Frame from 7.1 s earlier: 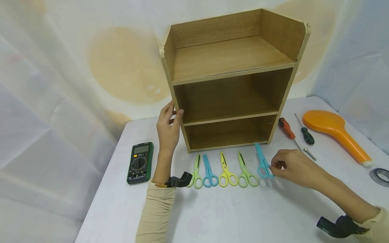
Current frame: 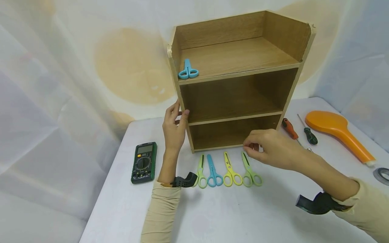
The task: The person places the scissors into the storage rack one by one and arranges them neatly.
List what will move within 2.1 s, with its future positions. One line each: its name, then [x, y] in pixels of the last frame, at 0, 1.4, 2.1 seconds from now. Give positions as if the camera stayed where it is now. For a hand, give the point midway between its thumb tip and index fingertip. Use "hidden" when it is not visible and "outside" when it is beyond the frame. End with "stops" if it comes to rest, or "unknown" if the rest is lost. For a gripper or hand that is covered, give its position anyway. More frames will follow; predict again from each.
right hand: [245, 152] [259, 180] [260, 179]

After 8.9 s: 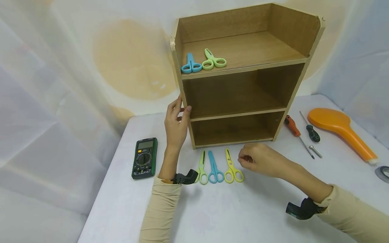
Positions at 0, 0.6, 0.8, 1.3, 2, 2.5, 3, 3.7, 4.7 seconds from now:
yellow scissors: [232, 167] [231, 167] [231, 168] [232, 168] [238, 170] [241, 165] [245, 156] [249, 142] [249, 113]
right hand: [240, 162] [241, 172] [242, 174] [242, 173] [249, 174] [253, 170] [258, 163] [265, 150] [268, 119]

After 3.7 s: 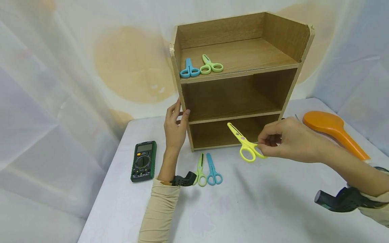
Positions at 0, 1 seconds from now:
yellow scissors: [246, 143] [244, 115]
right hand: [260, 151] [262, 120]

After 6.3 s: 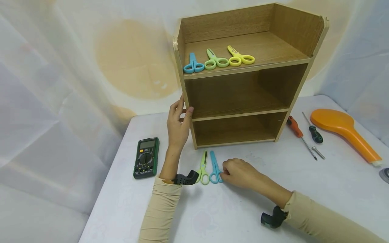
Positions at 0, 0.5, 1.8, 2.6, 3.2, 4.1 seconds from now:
blue scissors: [215, 169] [216, 169] [242, 166] [262, 151] [267, 136] [273, 106]
right hand: [226, 176] [227, 177] [253, 174] [274, 160] [281, 146] [290, 117]

